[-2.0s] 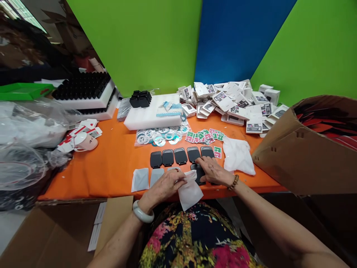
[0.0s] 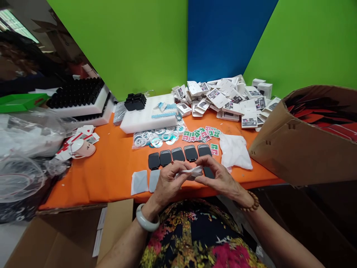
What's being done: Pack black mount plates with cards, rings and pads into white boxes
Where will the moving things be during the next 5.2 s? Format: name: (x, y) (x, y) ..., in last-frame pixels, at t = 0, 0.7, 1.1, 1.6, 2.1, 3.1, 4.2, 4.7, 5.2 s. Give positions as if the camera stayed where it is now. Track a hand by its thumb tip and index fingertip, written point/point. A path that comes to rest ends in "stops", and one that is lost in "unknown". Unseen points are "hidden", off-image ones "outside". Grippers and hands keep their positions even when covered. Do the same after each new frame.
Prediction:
black mount plate: (192, 173) (191, 176) (189, 180) (192, 182) (190, 178) (193, 175) stops
white translucent sleeve: (191, 172) (191, 171) (190, 175) (191, 181) (190, 177) (194, 175) stops
white translucent sleeve: hidden hidden hidden hidden hidden (231, 147) (203, 151) (200, 172) (208, 193)
left hand: (191, 172)/(191, 176) (191, 176)/(188, 167) (192, 178)/(189, 176) (189, 179)/(187, 173) (188, 184)/(191, 178) (191, 174)/(192, 172) (208, 157)/(205, 154) (193, 162)/(200, 166) (198, 169)/(195, 169)
right hand: (195, 176)/(195, 164) (193, 158)/(194, 164) (196, 167)/(191, 160) (194, 173)/(189, 169) (190, 168)/(184, 166) (237, 144)/(233, 144) (210, 164)/(207, 166) (203, 161)/(203, 163) (200, 161)/(201, 166)

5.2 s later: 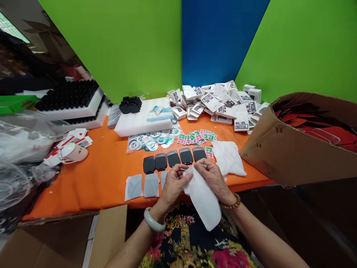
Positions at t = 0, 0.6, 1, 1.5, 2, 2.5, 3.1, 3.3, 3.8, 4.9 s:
black mount plate: (205, 169) (205, 169) (205, 169) (205, 173) (206, 177) (206, 177) (207, 178) (208, 179) (212, 175) (209, 173)
white translucent sleeve: (203, 197) (197, 199) (198, 199) (190, 191) (193, 184) (199, 194) (211, 207) (211, 207) (209, 200) (208, 169)
left hand: (193, 173)/(190, 173) (189, 169)/(186, 176) (194, 176)/(188, 180) (187, 181)/(182, 185) (185, 182)/(186, 182) (188, 192)/(189, 196) (204, 199)/(206, 199) (203, 200)/(205, 197) (201, 197)/(204, 198) (203, 165)/(203, 166)
right hand: (195, 165)/(196, 169) (195, 168)/(204, 181) (199, 166)/(203, 179) (205, 174)/(205, 170) (205, 175)/(209, 168) (207, 180)/(209, 172) (204, 179)/(205, 168) (208, 178)/(210, 170) (214, 172)/(220, 169) (209, 167)/(209, 174)

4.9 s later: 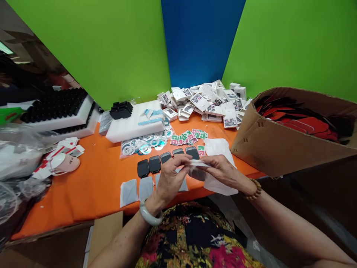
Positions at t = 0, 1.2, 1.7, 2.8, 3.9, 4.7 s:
black mount plate: (197, 172) (194, 184) (195, 177) stops
white translucent sleeve: (196, 168) (194, 184) (195, 177) stops
white translucent sleeve: (220, 185) (220, 185) (220, 185) (161, 191) (132, 203) (134, 200)
left hand: (190, 165)/(190, 166) (196, 177)/(190, 178) (190, 182)/(188, 173) (155, 174)/(159, 178) (132, 199)/(132, 203) (136, 193)/(139, 193)
right hand: (197, 166)/(198, 173) (197, 180)/(197, 182) (196, 171)/(196, 168) (161, 174)/(165, 175) (143, 175)/(140, 167) (133, 169)/(141, 160)

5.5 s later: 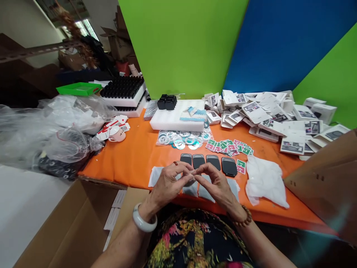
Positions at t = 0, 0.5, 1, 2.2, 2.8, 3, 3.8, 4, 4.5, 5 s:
white translucent sleeve: (190, 178) (199, 176) (198, 180) (163, 160) (163, 156) stops
black mount plate: (190, 180) (199, 180) (199, 186) (163, 161) (162, 157) stops
white translucent sleeve: hidden hidden hidden hidden hidden hidden (263, 173) (263, 173) (266, 171) (274, 166)
left hand: (193, 176)/(192, 180) (192, 166)/(193, 166) (197, 179)/(193, 174) (164, 153)/(160, 154) (164, 151)/(160, 147) (167, 151)/(161, 146) (185, 156)/(180, 151) (190, 158)/(185, 153) (192, 161)/(187, 156) (203, 162)/(199, 157)
right hand: (196, 175)/(197, 175) (202, 168)/(201, 173) (199, 161)/(197, 168) (205, 167)/(207, 163) (278, 175)/(272, 175) (279, 177)/(270, 172) (278, 171)/(275, 172) (271, 174)/(267, 170) (280, 169)/(278, 171) (295, 158)/(292, 161)

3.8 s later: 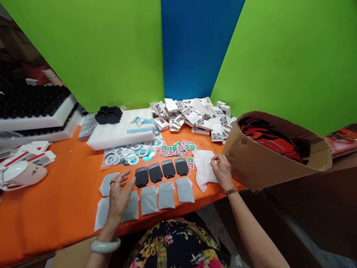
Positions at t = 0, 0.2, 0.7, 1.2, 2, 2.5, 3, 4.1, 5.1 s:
black mount plate: (142, 176) (142, 176) (142, 176) (142, 176) (142, 176) (142, 176) (142, 176) (138, 178) (150, 186)
white translucent sleeve: (205, 165) (205, 165) (205, 164) (207, 159) (157, 191) (150, 202) (144, 208) (127, 205) (146, 192)
left hand: (135, 176)/(130, 171) (139, 177)/(136, 172) (142, 179)/(138, 175) (153, 177)/(150, 172) (153, 179)/(155, 184) (144, 183)/(151, 186) (134, 185)/(137, 194) (123, 204)/(125, 206) (146, 187)/(147, 189)
right hand: (212, 161)/(211, 162) (210, 165)/(207, 162) (212, 159)/(212, 161) (216, 149)/(216, 152) (164, 183)/(165, 166) (153, 185)/(160, 191) (149, 191)/(156, 194) (141, 181)/(139, 175) (154, 182)/(158, 182)

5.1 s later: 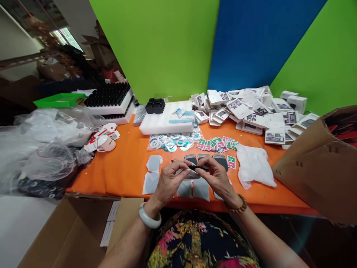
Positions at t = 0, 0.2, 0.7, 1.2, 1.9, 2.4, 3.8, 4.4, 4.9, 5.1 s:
black mount plate: (193, 170) (193, 176) (199, 177) (195, 181) (175, 170) (170, 163) stops
white translucent sleeve: (191, 173) (193, 175) (196, 170) (195, 174) (175, 169) (169, 162) stops
white translucent sleeve: hidden hidden hidden hidden hidden hidden (275, 145) (206, 165) (198, 187) (203, 197)
left hand: (189, 170)/(190, 172) (193, 167)/(193, 169) (185, 162)/(184, 161) (199, 180)/(195, 176) (177, 167)/(175, 167) (168, 160)/(164, 155) (201, 162)/(196, 152) (199, 158)/(202, 163) (197, 167)/(195, 167) (196, 171)/(194, 177)
right hand: (196, 168)/(200, 169) (201, 167)/(203, 168) (199, 159)/(200, 165) (198, 157)/(197, 163) (180, 165)/(178, 160) (210, 161)/(209, 159) (278, 150)/(275, 152) (209, 162)/(212, 152) (199, 169)/(204, 178) (202, 172)/(203, 177)

